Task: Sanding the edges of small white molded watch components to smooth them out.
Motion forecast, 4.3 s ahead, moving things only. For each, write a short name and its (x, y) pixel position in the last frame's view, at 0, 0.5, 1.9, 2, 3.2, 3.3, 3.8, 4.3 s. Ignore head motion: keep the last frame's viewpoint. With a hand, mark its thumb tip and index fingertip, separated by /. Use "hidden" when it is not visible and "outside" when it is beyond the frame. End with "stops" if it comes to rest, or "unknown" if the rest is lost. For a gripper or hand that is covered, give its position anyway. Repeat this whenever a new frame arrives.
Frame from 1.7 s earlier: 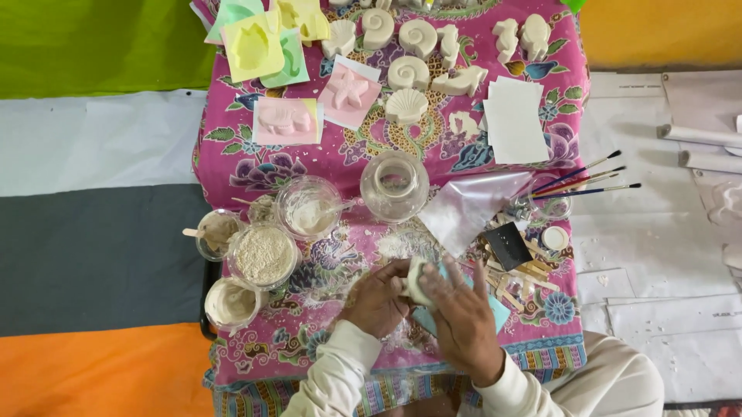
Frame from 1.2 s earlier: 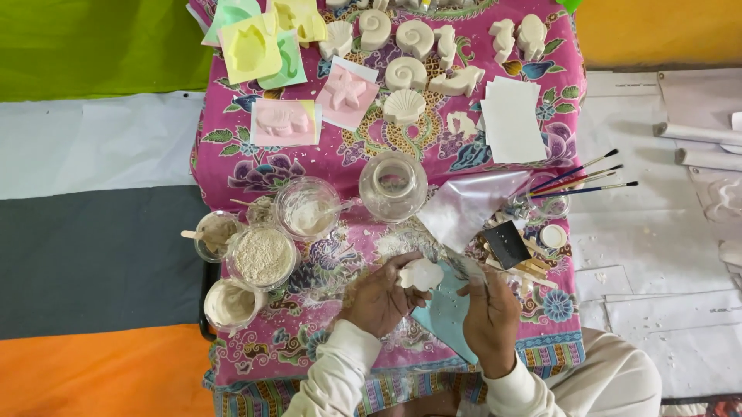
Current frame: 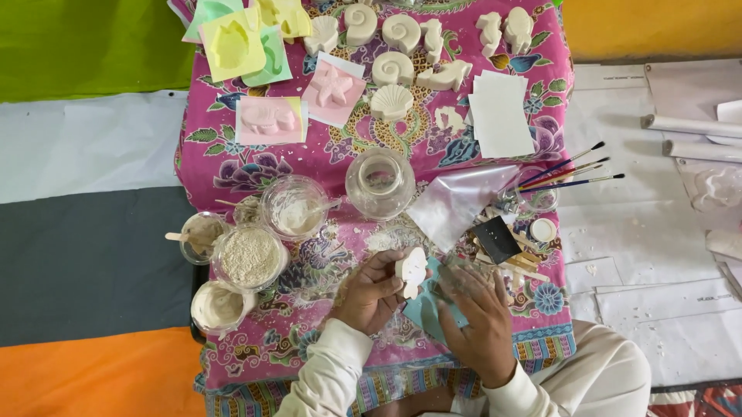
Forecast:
gray-green sandpaper piece: (453, 284) (429, 273) (429, 287) (428, 283) (451, 289) (450, 289) (442, 285) (428, 271)
right hand: (440, 303)/(441, 283) (420, 276)/(422, 268) (425, 288)/(425, 274) (417, 293)/(415, 274) (444, 306)/(452, 267) (446, 313)/(448, 272) (459, 278)/(460, 270) (431, 289)/(418, 267)

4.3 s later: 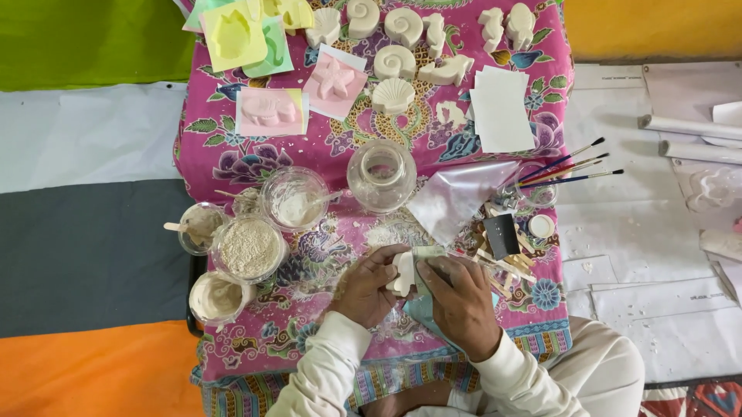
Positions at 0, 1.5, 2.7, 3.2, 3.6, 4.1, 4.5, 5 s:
white molded plaster figure: (401, 273) (404, 278) (393, 286) (395, 286) (399, 280) (394, 288) (403, 277) (412, 278)
gray-green sandpaper piece: (428, 266) (426, 271) (420, 277) (421, 274) (436, 272) (415, 280) (420, 282) (438, 265)
left hand: (393, 270)/(405, 248) (399, 280)/(403, 252) (391, 270)/(404, 257) (393, 273)/(406, 256) (393, 273)/(406, 256) (394, 273)/(406, 256) (394, 274)/(408, 252) (402, 286)/(411, 252)
right hand: (431, 285)/(418, 263) (432, 301)/(414, 274) (435, 299)/(407, 278) (428, 300)/(407, 278) (447, 297)/(422, 275) (434, 305)/(409, 283) (438, 301)/(415, 284) (449, 285)/(435, 258)

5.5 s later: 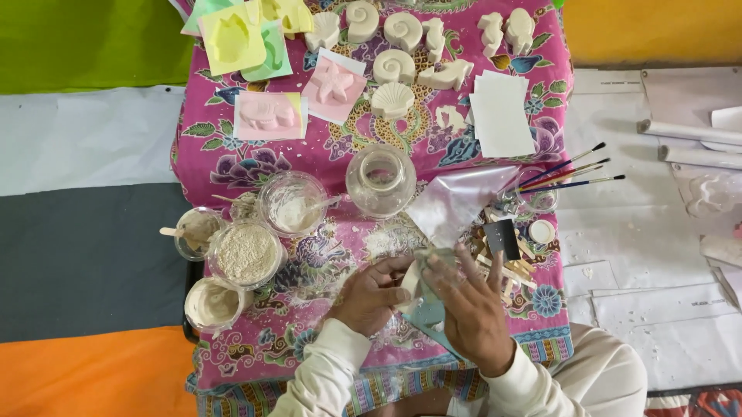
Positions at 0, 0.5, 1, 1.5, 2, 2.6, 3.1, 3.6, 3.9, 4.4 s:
gray-green sandpaper piece: (435, 273) (445, 261) (443, 263) (456, 252) (453, 253) (432, 267) (458, 255) (427, 270) (421, 278) (420, 279)
left hand: (405, 294)/(411, 260) (406, 300)/(411, 259) (408, 303)/(413, 263) (403, 298)/(411, 261) (391, 278)/(410, 247) (391, 275)/(409, 252) (394, 275)/(409, 252) stops
right hand: (445, 292)/(425, 270) (463, 280)/(437, 258) (457, 288)/(428, 268) (467, 273)/(450, 246) (462, 271)/(447, 247) (457, 287)/(424, 268) (468, 274)/(464, 242) (435, 298)/(426, 265) (430, 305)/(416, 274) (429, 300)/(415, 275)

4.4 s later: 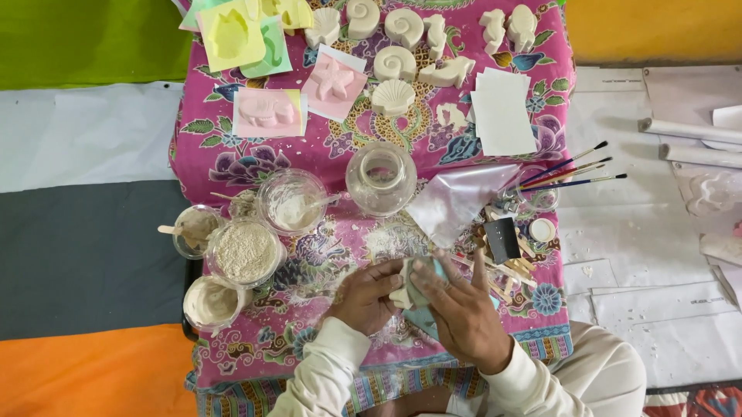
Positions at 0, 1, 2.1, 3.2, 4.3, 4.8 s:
white molded plaster figure: (403, 285) (402, 293) (405, 299) (418, 276) (419, 288) (417, 288)
gray-green sandpaper piece: (421, 279) (427, 275) (429, 273) (492, 297) (468, 292) (461, 294)
right hand: (430, 301)/(416, 276) (440, 299)/(419, 279) (451, 288)/(416, 269) (502, 291)/(490, 268) (462, 297)/(465, 288) (446, 294)/(448, 294)

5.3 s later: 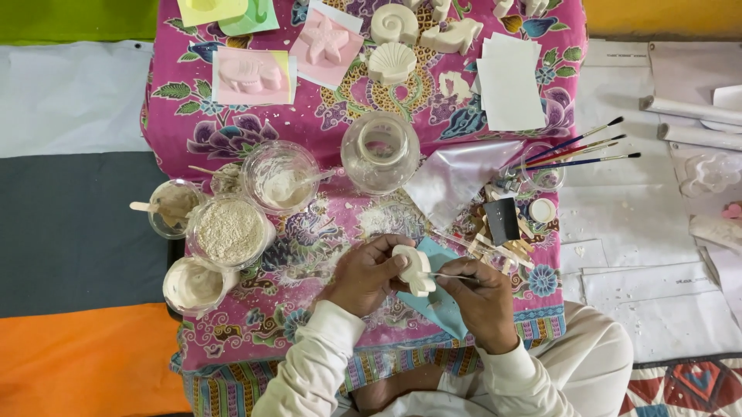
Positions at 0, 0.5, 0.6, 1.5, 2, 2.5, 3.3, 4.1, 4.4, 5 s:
gray-green sandpaper piece: (453, 277) (457, 272) (462, 272) (443, 257) (442, 256) (441, 256) (463, 260) (461, 237) (455, 240) (434, 252)
left hand: (402, 260)/(410, 243) (402, 258)/(410, 244) (401, 258)/(411, 244) (402, 255)/(410, 242) (402, 257)/(410, 243) (402, 255)/(411, 242) (396, 256)/(399, 235) (398, 246)/(407, 237) (394, 241)/(406, 230) (389, 238)/(406, 230)
right hand: (441, 280)/(442, 272) (443, 275)/(446, 266) (446, 275)/(447, 272) (427, 253)/(432, 258) (425, 254)/(434, 258) (418, 263)/(429, 260) (448, 264)/(457, 265) (434, 239)/(444, 242) (447, 234)/(447, 244) (422, 247)/(428, 257)

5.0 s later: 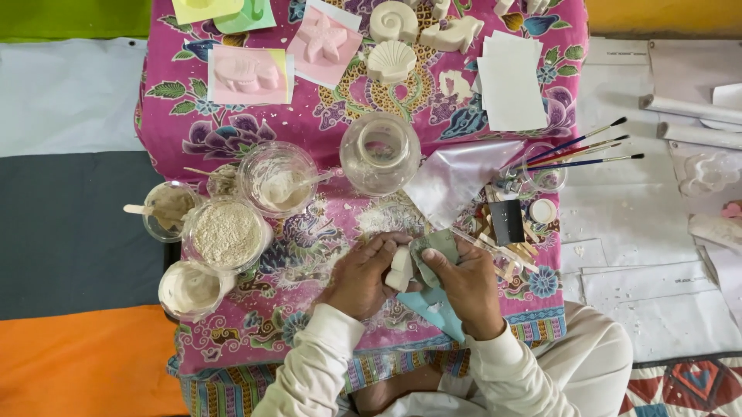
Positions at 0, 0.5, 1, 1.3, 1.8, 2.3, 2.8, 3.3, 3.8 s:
white molded plaster figure: (400, 268) (403, 259) (406, 261) (407, 265) (412, 259) (410, 254) (416, 260) (412, 259) (405, 253)
gray-green sandpaper piece: (434, 255) (435, 248) (436, 249) (430, 253) (427, 257) (433, 246) (427, 247) (423, 245) (420, 243)
left hand: (388, 241)/(405, 232) (391, 252)/(406, 226) (399, 257)/(412, 226) (408, 263)/(413, 233) (403, 268)/(409, 230) (389, 247)/(407, 230) (398, 254)/(416, 242) (399, 258)/(409, 244) (387, 249)/(407, 232)
right hand: (422, 250)/(427, 260) (428, 243)/(431, 254) (436, 239)/(433, 251) (424, 253)/(442, 245) (429, 267)/(428, 244) (440, 256)/(433, 232) (436, 262)/(425, 239) (433, 266)/(418, 246) (426, 272)/(415, 246)

